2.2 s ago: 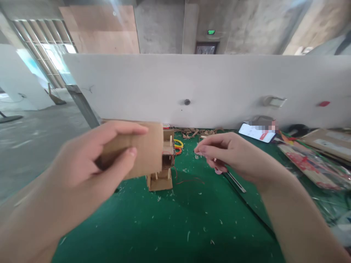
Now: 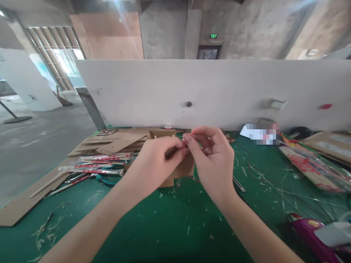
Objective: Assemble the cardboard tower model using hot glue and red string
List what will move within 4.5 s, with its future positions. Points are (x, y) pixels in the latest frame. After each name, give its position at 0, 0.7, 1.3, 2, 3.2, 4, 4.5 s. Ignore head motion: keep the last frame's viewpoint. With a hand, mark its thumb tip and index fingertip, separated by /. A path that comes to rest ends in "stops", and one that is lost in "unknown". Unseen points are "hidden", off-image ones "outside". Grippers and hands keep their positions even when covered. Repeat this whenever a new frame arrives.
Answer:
square cardboard panel with a hole: (181, 165) (163, 116) (171, 116) (171, 114) (173, 117) (174, 120) (175, 120)
piece of red string: (185, 145) (186, 126) (184, 123) (180, 123) (185, 118) (185, 121) (185, 122)
left hand: (184, 147)/(185, 160) (161, 119)/(168, 113) (175, 125)/(179, 124) (176, 127)/(178, 123) (170, 124)/(174, 116) (175, 123)/(171, 109) (176, 122)/(172, 109)
right hand: (190, 137)/(195, 133) (187, 116)/(182, 118) (188, 121)/(183, 121) (182, 121)/(179, 122) (191, 122)/(184, 123) (192, 123)/(187, 126) (192, 124)/(186, 127)

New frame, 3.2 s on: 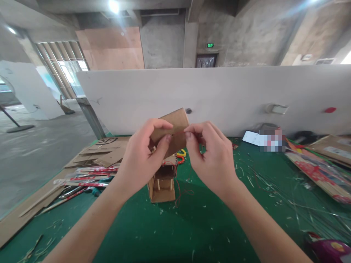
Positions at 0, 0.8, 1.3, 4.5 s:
square cardboard panel with a hole: (172, 131) (173, 133) (173, 133) (173, 142)
piece of red string: (184, 132) (185, 135) (184, 136) (180, 149)
left hand: (168, 138)/(173, 129) (174, 137)/(169, 122) (175, 136)/(170, 121) (173, 138)/(176, 133)
right hand: (191, 136)/(184, 137) (192, 138)/(187, 141) (192, 138)/(186, 141) (187, 178)/(187, 121)

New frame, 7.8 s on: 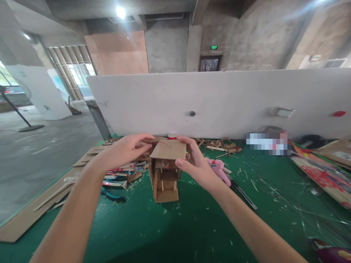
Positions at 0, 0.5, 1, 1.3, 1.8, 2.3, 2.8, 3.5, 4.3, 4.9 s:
square cardboard panel with a hole: (169, 150) (169, 149) (169, 149) (168, 150) (168, 150) (169, 149) (167, 151) (165, 144) (166, 151) (163, 154)
left hand: (153, 145)/(156, 141) (152, 146)/(155, 145) (155, 143)/(154, 146) (151, 156)/(155, 146) (153, 139)/(153, 141) (155, 131)/(159, 130) (160, 164)/(166, 143) (158, 154)/(162, 138) (157, 162)/(164, 144) (151, 165)/(163, 146)
right hand: (175, 161)/(178, 140) (176, 160)/(176, 137) (179, 159)/(174, 143) (177, 161)/(173, 143) (178, 161)/(173, 143) (177, 162)/(172, 142) (178, 163)/(174, 142) (177, 157)/(176, 148) (181, 154)/(178, 142) (182, 153)/(177, 145)

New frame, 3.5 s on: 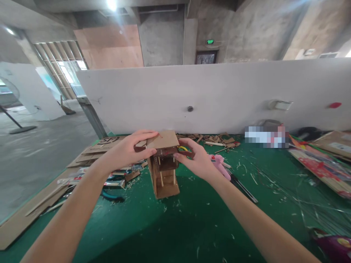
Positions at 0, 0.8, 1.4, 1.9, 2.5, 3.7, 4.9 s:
square cardboard panel with a hole: (162, 140) (163, 147) (160, 151) stops
cardboard tower model: (164, 172) (164, 176) (161, 178) stops
piece of red string: (162, 137) (162, 141) (160, 144) (160, 144) hidden hidden hidden
left hand: (155, 150)/(159, 134) (154, 159)/(161, 140) (147, 162)/(161, 142) (155, 163)/(159, 139) (164, 164)/(164, 141) (161, 169)/(164, 140) (161, 162)/(163, 140)
right hand: (175, 153)/(175, 143) (179, 149)/(176, 137) (180, 148)/(175, 141) (180, 146)/(174, 140) (182, 145)/(178, 141) (184, 146)/(176, 144) (176, 159)/(172, 164)

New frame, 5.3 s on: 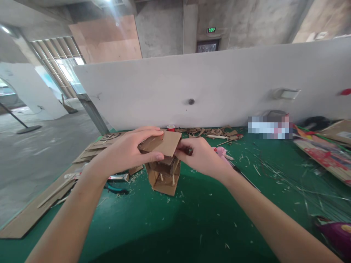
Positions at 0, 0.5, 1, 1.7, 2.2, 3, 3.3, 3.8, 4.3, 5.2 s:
square cardboard panel with a hole: (162, 144) (164, 143) (164, 143) (164, 142) (163, 144) (166, 145) (171, 145) (171, 144) stops
cardboard tower model: (164, 172) (165, 172) (165, 172) (165, 171) (166, 171) (171, 172) (174, 172) stops
left hand: (162, 155)/(164, 132) (163, 154)/(164, 132) (164, 154)/(165, 133) (162, 156)/(166, 132) (161, 156)/(166, 133) (166, 156)/(169, 135) (172, 154)/(173, 136) (177, 155)/(172, 134) (177, 153)/(173, 132) (175, 150)/(171, 132)
right hand: (177, 151)/(172, 156) (176, 152)/(174, 158) (177, 150)/(174, 155) (176, 152)/(174, 156) (185, 145)/(182, 147) (185, 144)/(175, 138) (187, 145)/(180, 141) (196, 181)/(180, 183) (191, 183)/(178, 185) (187, 178)/(167, 163)

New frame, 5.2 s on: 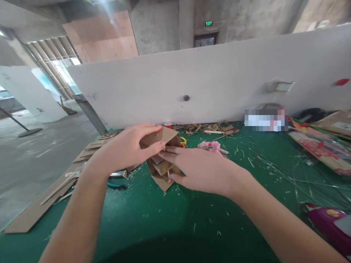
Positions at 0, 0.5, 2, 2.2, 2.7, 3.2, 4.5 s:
left hand: (164, 144)/(162, 127) (164, 144)/(164, 128) (163, 151)/(164, 129) (163, 149)/(165, 129) (165, 150)/(167, 130) (157, 152)/(172, 133) (158, 151)/(177, 133)
right hand: (175, 170)/(157, 157) (168, 168)/(154, 155) (167, 169)/(159, 164) (181, 165)/(181, 168) (179, 137)/(170, 139) (178, 146)/(177, 151) (175, 153)/(178, 142)

